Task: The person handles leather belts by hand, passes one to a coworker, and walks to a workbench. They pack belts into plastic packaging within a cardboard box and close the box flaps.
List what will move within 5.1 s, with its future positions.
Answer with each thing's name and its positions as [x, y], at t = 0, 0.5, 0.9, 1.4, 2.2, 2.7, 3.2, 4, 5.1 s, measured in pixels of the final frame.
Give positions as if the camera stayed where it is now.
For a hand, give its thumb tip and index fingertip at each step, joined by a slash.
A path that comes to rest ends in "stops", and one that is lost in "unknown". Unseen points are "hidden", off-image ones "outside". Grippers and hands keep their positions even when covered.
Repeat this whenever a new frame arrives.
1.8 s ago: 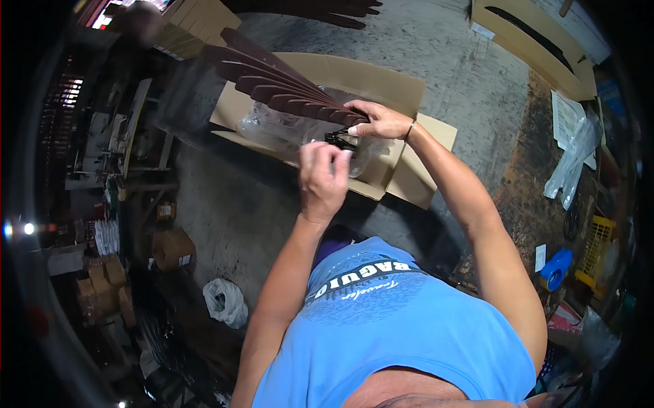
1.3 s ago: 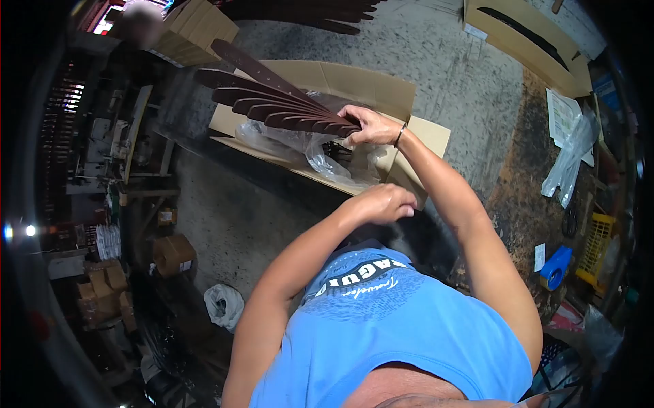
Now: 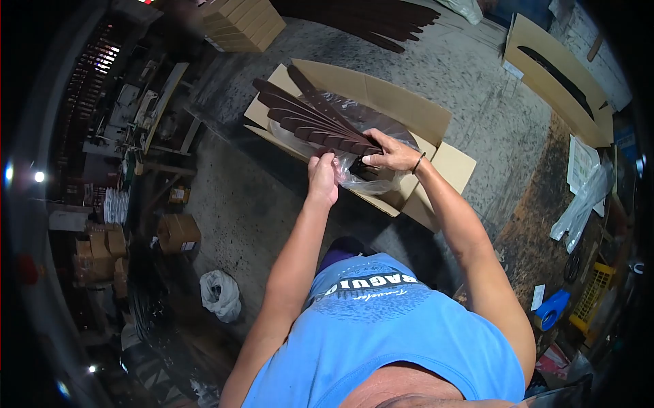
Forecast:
bundle of brown leather belts: [335, 133] [338, 135] [335, 134] [325, 130] [334, 125] [331, 120] [326, 127] [341, 120] [353, 141]
clear plastic bag: [342, 158] [340, 164] [341, 164] [328, 162] [337, 159] [337, 159] [337, 159] [323, 142] [337, 142]
left hand: [333, 150]/[336, 150] [358, 148]/[360, 163] [335, 158]/[340, 148] [297, 129]/[304, 136] [297, 110]/[306, 121] [349, 140]/[333, 140] [305, 106]/[305, 113] [364, 168]/[333, 143] [333, 116]/[336, 121]
right hand: [365, 162]/[361, 138] [369, 170]/[362, 142] [370, 167]/[361, 139] [371, 166]/[362, 139] [372, 160]/[362, 137] [373, 160]/[364, 136] [375, 166]/[362, 138] [370, 155]/[369, 133] [362, 190]/[359, 173]

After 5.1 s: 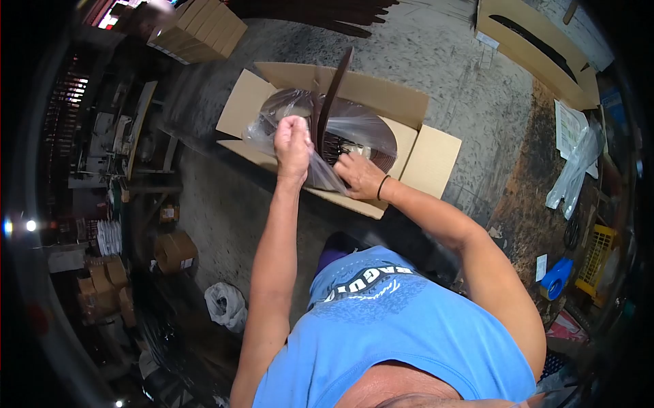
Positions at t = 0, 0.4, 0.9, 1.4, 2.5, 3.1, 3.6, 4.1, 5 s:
clear plastic bag: [312, 143] [304, 128] [319, 130] [324, 133] [326, 131] [325, 133] [326, 135] [328, 139] [332, 130]
left hand: [303, 117]/[307, 122] [342, 127]/[340, 130] [321, 164]/[345, 135] [342, 160]/[352, 138] [337, 172]/[349, 146] [360, 186]/[374, 156] [360, 188]/[380, 180] [362, 185]/[377, 177] [328, 164]/[334, 147]
right hand: [346, 187]/[340, 171] [344, 191]/[325, 172] [343, 188]/[330, 167] [342, 187]/[329, 167] [361, 160]/[362, 148] [399, 157]/[404, 163] [409, 152]/[415, 147] [394, 182]/[390, 188] [370, 171]/[369, 165]

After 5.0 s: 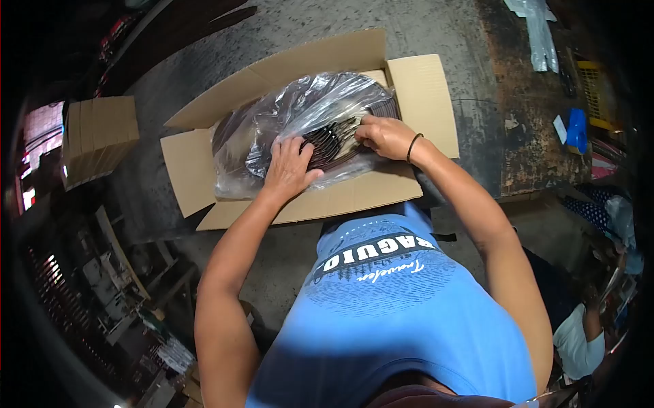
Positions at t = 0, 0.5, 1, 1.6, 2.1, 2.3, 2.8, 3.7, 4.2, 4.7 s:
bundle of brown leather belts: [307, 131] [301, 134] [293, 139] [292, 135] [298, 131] [298, 130] [301, 131] [302, 130] [287, 129] [279, 138]
clear plastic bag: [296, 129] [288, 135] [274, 143] [284, 138] [288, 133] [288, 133] [292, 134] [292, 134] [279, 132] [289, 140]
left hand: [320, 166]/[313, 144] [295, 176]/[293, 176] [251, 166]/[249, 160] [281, 183]/[276, 178] [289, 174]/[283, 173] [285, 172]/[280, 173] [294, 177]/[302, 168] [312, 180]/[311, 160] [334, 164]/[336, 161] [225, 175]/[233, 154]
right hand: [367, 143]/[362, 138] [354, 153]/[352, 151] [343, 173]/[335, 170] [339, 173]/[336, 162] [353, 171]/[350, 155] [372, 167]/[366, 149] [368, 162]/[362, 149] [352, 169]/[349, 143] [331, 206]/[339, 188] [381, 163]/[372, 145]

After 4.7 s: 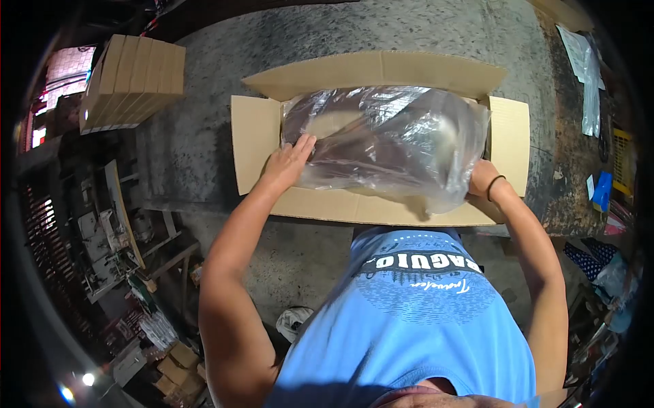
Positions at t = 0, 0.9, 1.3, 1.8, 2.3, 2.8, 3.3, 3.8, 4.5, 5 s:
clear plastic bag: [383, 141] [385, 131] [379, 132] [378, 134] [376, 135] [382, 134] [412, 131] [395, 135] [383, 144] [373, 165]
left hand: [296, 159]/[312, 138] [373, 141]/[362, 119] [379, 133]/[360, 109] [383, 141]/[364, 112] [389, 190]/[395, 139] [406, 181]/[413, 140] [452, 151]/[443, 118] [467, 173]/[472, 138] [397, 166]/[399, 160] [387, 142]/[380, 133]
right hand: [462, 186]/[456, 168] [432, 148]/[431, 135] [404, 139]/[413, 110] [400, 154]/[405, 114] [434, 178]/[433, 175] [455, 184]/[455, 186] [483, 128]/[482, 114] [462, 149]/[438, 150] [419, 179]/[411, 167] [408, 170]/[402, 154]

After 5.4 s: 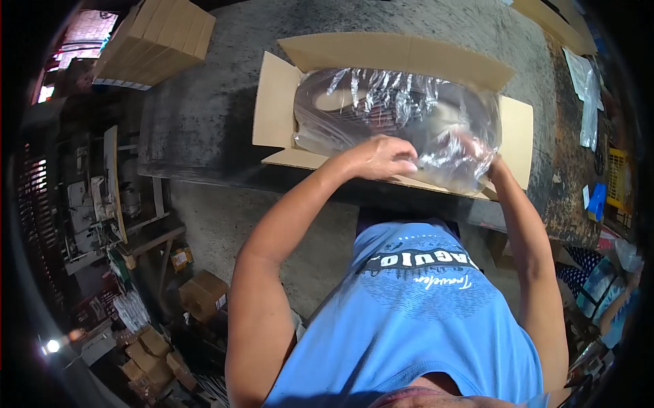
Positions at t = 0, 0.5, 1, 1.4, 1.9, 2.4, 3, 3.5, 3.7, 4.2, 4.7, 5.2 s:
clear plastic bag: [394, 122] [409, 119] [406, 118] [407, 112] [406, 116] [412, 111] [415, 111] [418, 113] stops
left hand: [411, 170]/[410, 162] [339, 151]/[333, 125] [302, 123]/[316, 109] [384, 112]/[385, 92] [422, 140]/[423, 136] [399, 99]/[402, 95] [407, 107]/[408, 100] [413, 119]/[416, 110] [414, 125]/[417, 115] [421, 138]/[424, 121] [419, 153]/[424, 130] [420, 156]/[422, 144]
right hand: [452, 132]/[442, 137] [504, 179]/[502, 186] [476, 148]/[478, 155] [499, 103]/[500, 92] [462, 181]/[470, 176] [463, 183]/[470, 181] [463, 185]/[469, 182] stops

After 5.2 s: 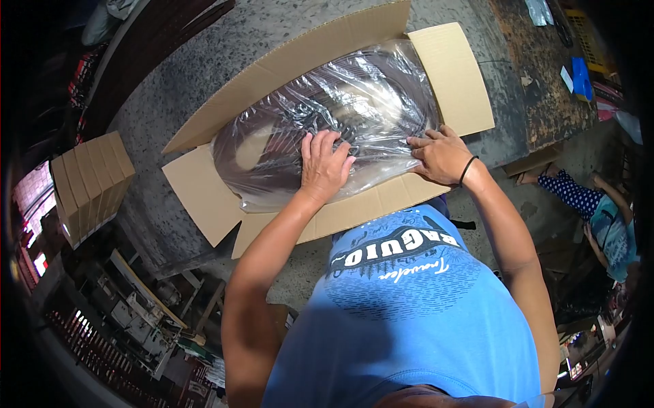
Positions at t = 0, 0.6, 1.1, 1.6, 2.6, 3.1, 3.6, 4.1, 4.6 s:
clear plastic bag: [325, 124] [321, 125] [320, 125] [317, 124] [380, 124] stops
left hand: [353, 160]/[348, 148] [351, 159]/[349, 143] [343, 147]/[332, 126] [338, 144]/[324, 122] [392, 144]/[400, 128] [412, 98]/[400, 96] [358, 47]/[344, 29] [340, 109]/[326, 100] [320, 69]/[306, 67]
right hand: [414, 170]/[419, 157] [412, 168]/[421, 159] [412, 169]/[421, 158] [413, 167]/[422, 158] [569, 230]/[569, 224] [486, 249]/[488, 241] [485, 273]/[486, 266] [536, 285]/[547, 283] [618, 308]/[614, 318]

